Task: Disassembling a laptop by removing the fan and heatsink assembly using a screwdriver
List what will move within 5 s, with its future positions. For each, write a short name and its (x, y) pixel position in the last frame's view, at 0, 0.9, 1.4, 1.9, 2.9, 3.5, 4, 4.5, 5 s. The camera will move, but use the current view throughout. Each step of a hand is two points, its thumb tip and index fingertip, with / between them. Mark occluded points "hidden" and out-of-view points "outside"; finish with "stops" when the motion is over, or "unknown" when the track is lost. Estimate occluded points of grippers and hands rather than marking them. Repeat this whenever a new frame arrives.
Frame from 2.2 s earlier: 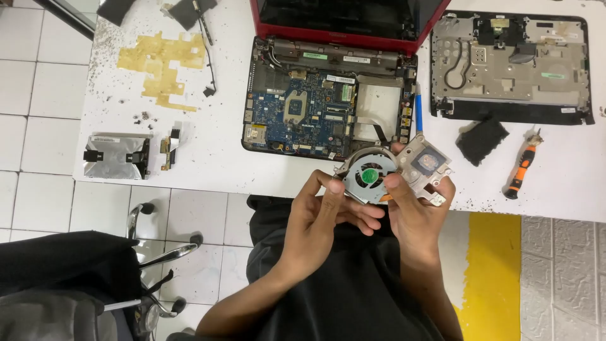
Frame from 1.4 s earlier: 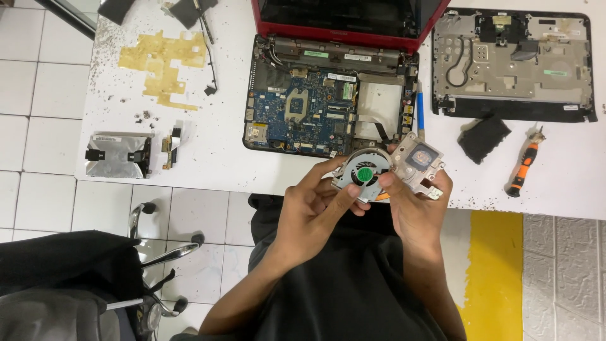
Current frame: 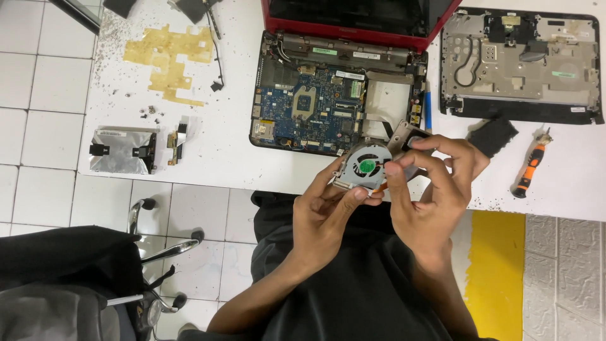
silver fan and heatsink assembly: (383, 164) (383, 167) (386, 166) (386, 167) (392, 174) (395, 180) (392, 179) (372, 191) (364, 157)
left hand: (360, 194)/(349, 153) (356, 189)/(344, 158) (355, 186)/(349, 155) (356, 187)/(352, 158) (365, 191)/(357, 164) (363, 186)/(364, 170) (370, 200)/(356, 167) (324, 208)/(345, 221) (347, 181)/(336, 160)
right hand: (392, 158)/(397, 162) (380, 165)/(449, 138) (377, 177)/(397, 144) (382, 183)/(398, 143) (387, 172)/(404, 158) (383, 197)/(404, 174) (389, 192)/(408, 165) (381, 229)/(428, 154) (387, 201)/(427, 142)

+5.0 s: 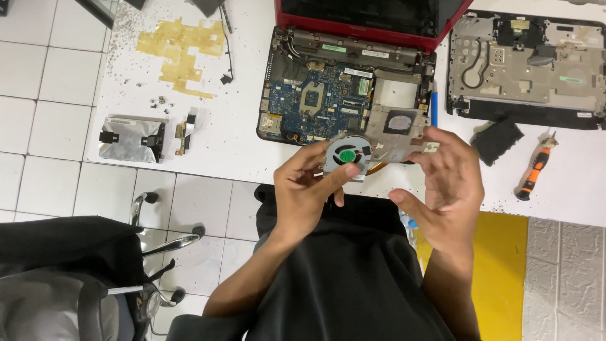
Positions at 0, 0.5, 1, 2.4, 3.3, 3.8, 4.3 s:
silver fan and heatsink assembly: (372, 147) (387, 152) (328, 128) (373, 136) (347, 160) (325, 145) (319, 144)
orange and black screwdriver: (536, 168) (536, 168) (536, 168) (435, 123) (379, 145) (374, 197) (380, 206)
left hand: (354, 171)/(344, 150) (367, 178)/(357, 152) (309, 155)/(300, 129) (353, 154)/(351, 126) (344, 163)/(341, 153) (302, 178)/(317, 156) (300, 189)/(304, 155)
right hand: (393, 191)/(435, 133) (370, 180)/(393, 147) (461, 160)/(450, 144) (429, 125)/(440, 112) (399, 146)/(380, 137) (387, 207)/(379, 185) (388, 211)/(387, 202)

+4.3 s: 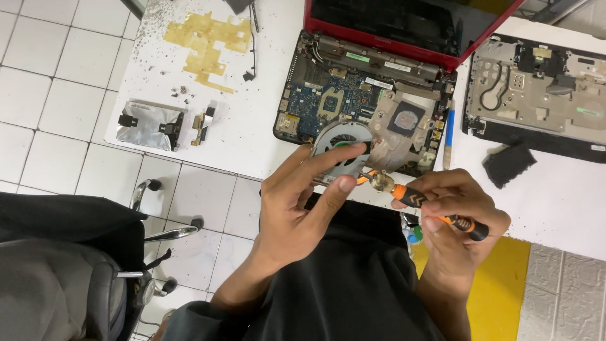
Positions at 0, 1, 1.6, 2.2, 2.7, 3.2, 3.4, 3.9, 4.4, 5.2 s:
silver fan and heatsink assembly: (372, 138) (373, 148) (348, 127) (355, 133) (356, 138) (358, 138) (358, 134) (362, 131) (355, 127) (346, 132)
orange and black screwdriver: (428, 206) (417, 206) (435, 213) (434, 222) (414, 220) (401, 218) (400, 215) (398, 210) (391, 215) (381, 213)
left hand: (349, 181)/(355, 148) (359, 182)/(358, 161) (326, 155)/(332, 143) (347, 173)/(354, 176) (373, 186)/(364, 175) (359, 179)/(359, 173) (355, 173)/(358, 171) (362, 168)/(361, 161) (352, 165)/(353, 157) (340, 169)/(342, 163)
right hand: (428, 213)/(427, 204) (404, 217)/(402, 222) (411, 223)/(411, 234) (423, 229)/(416, 250) (402, 218)/(396, 231) (391, 216)/(381, 229) (388, 212)/(380, 225) (389, 211)/(378, 223) (375, 217)/(368, 225) (371, 225)/(352, 227)

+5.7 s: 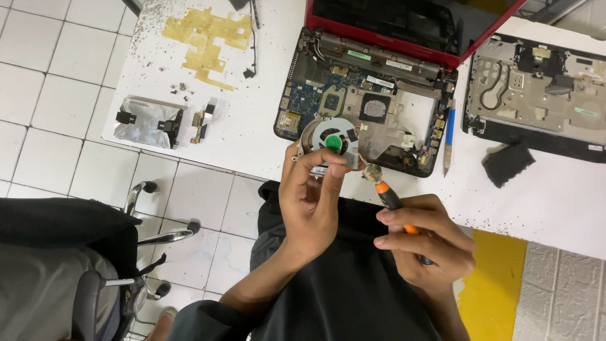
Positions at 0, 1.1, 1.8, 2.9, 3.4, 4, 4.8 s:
silver fan and heatsink assembly: (354, 130) (346, 127) (353, 130) (358, 146) (361, 153) (371, 166) (390, 174)
orange and black screwdriver: (400, 214) (394, 215) (397, 214) (458, 188) (448, 189) (451, 206) (421, 203)
left hand: (337, 165)/(342, 161) (333, 163)/(335, 162) (337, 165)/(340, 158) (362, 168)/(339, 125) (362, 168)/(344, 128) (347, 162)/(362, 161) (367, 169)/(361, 149)
right hand: (383, 227)/(378, 240) (383, 234)/(384, 245) (392, 236)/(387, 243) (479, 190)/(481, 179) (470, 190)/(472, 179) (484, 188)/(473, 180) (427, 174)/(426, 184)

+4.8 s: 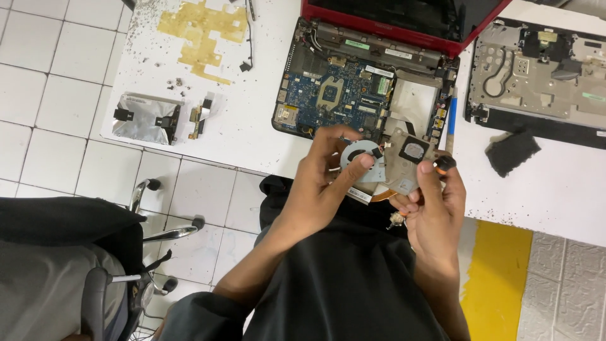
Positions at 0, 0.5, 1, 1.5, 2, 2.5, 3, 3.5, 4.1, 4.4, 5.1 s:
silver fan and heatsink assembly: (386, 165) (389, 165) (390, 167) (394, 172) (390, 175) (401, 172) (402, 167) (407, 168) (402, 172) (401, 169) (401, 165)
orange and black screwdriver: (419, 193) (421, 193) (422, 195) (426, 198) (425, 197) (431, 197) (427, 198) (429, 196) (426, 199) (425, 196) (425, 193)
left hand: (362, 160)/(356, 139) (378, 185)/(379, 145) (365, 186)/(392, 143) (374, 208)/(398, 149) (369, 209)/(390, 171) (381, 197)/(377, 146) (374, 189)/(377, 143) (377, 190)/(381, 145) (362, 192)/(378, 150) (360, 189)/(374, 144) (364, 189)/(374, 150)
right hand: (425, 164)/(425, 174) (423, 164)/(424, 177) (425, 167)/(426, 180) (430, 170)/(431, 182) (428, 172)/(432, 186) (443, 176)/(441, 188) (399, 192)/(414, 156) (398, 192)/(416, 151) (390, 192)/(397, 176) (383, 189)/(400, 166) (390, 183)/(402, 162)

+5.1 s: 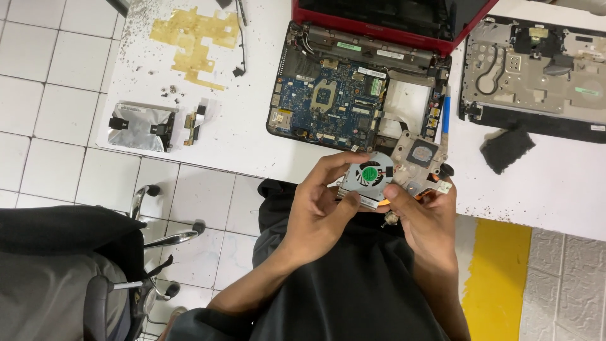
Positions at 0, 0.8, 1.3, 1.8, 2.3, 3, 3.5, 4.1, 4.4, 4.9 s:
silver fan and heatsink assembly: (394, 169) (396, 171) (397, 175) (395, 176) (392, 183) (374, 156) (406, 171) (400, 168) (395, 162) (398, 161)
orange and black screwdriver: (419, 195) (422, 196) (416, 192) (418, 195) (417, 198) (486, 190) (482, 200) (470, 227) (467, 228) (456, 227)
left hand: (358, 193)/(366, 154) (364, 187)/(366, 152) (364, 190)/(358, 175) (363, 190)/(359, 169) (371, 189)/(370, 176) (352, 172)/(375, 160) (404, 201)/(406, 193) (380, 187)/(384, 188) (372, 185)/(380, 186) (371, 187)/(378, 188)
right hand: (383, 186)/(395, 165) (380, 183)/(396, 166) (380, 190)/(395, 170) (379, 195)/(392, 176) (386, 188)/(401, 160) (555, 180)/(525, 190) (545, 203)/(506, 207) (532, 268)/(481, 213) (523, 255)/(481, 234) (510, 254)/(467, 234)

